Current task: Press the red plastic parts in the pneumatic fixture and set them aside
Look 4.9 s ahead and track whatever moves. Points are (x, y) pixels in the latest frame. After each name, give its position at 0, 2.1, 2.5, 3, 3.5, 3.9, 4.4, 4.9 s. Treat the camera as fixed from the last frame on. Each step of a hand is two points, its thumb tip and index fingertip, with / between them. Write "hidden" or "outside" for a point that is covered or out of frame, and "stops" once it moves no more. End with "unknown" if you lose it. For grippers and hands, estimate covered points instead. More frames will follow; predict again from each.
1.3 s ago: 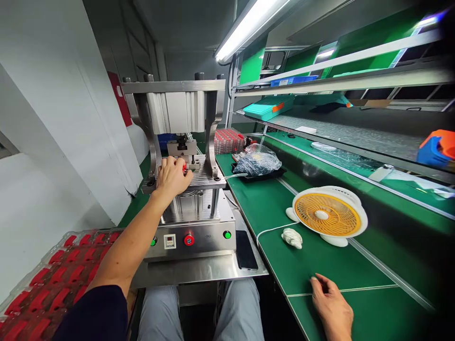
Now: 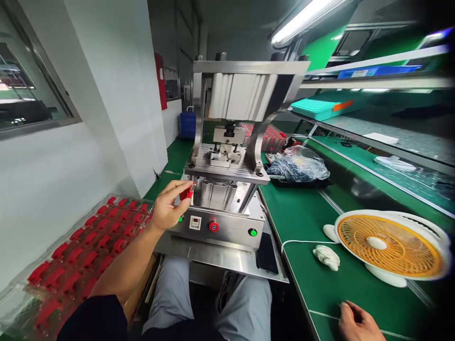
red plastic part with metal pin: hidden hidden hidden hidden (353, 307) (348, 303) (315, 263) (251, 246)
left hand: (186, 199)/(190, 185) (160, 258)/(169, 255) (217, 296)/(225, 306) (215, 294)/(222, 300) (206, 294)/(213, 299) (202, 296)/(209, 299) (220, 276)/(227, 280) (241, 255)/(252, 236)
right hand: (342, 301)/(340, 305) (300, 280)/(303, 281) outside unknown

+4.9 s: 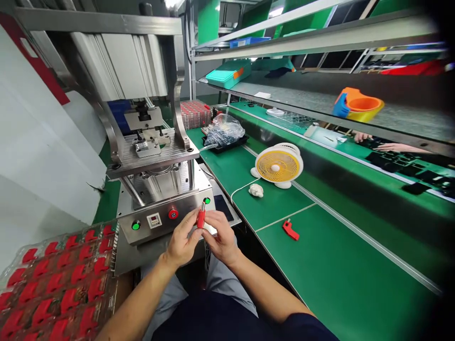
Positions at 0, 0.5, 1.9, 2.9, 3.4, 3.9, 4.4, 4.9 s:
red plastic part with metal pin: (201, 219) (163, 188) (144, 147) stops
left hand: (199, 229)/(201, 210) (161, 199)/(161, 185) (122, 222)/(108, 216) (121, 196)/(103, 181) (134, 178)/(132, 166) (134, 178)/(131, 166) (134, 178)/(131, 167) (131, 174)/(128, 166)
right hand: (204, 228)/(204, 218) (197, 237)/(191, 226) (212, 204)/(214, 197) (256, 205)/(260, 201) (261, 211)/(261, 208) stops

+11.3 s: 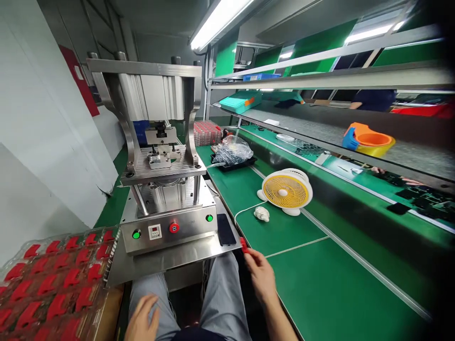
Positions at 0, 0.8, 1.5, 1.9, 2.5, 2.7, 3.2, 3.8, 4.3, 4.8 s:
red plastic part with metal pin: (244, 245) (163, 215) (162, 159) (163, 157) (164, 158) (164, 157) (159, 158) stops
right hand: (247, 253)/(246, 251) (192, 274)/(188, 262) (204, 271)/(199, 264) (204, 271)/(199, 265) (200, 273)/(196, 268) (199, 273)/(196, 268) (211, 242)/(210, 239) (210, 218)/(214, 211) (210, 227)/(213, 218) (268, 247)/(267, 245)

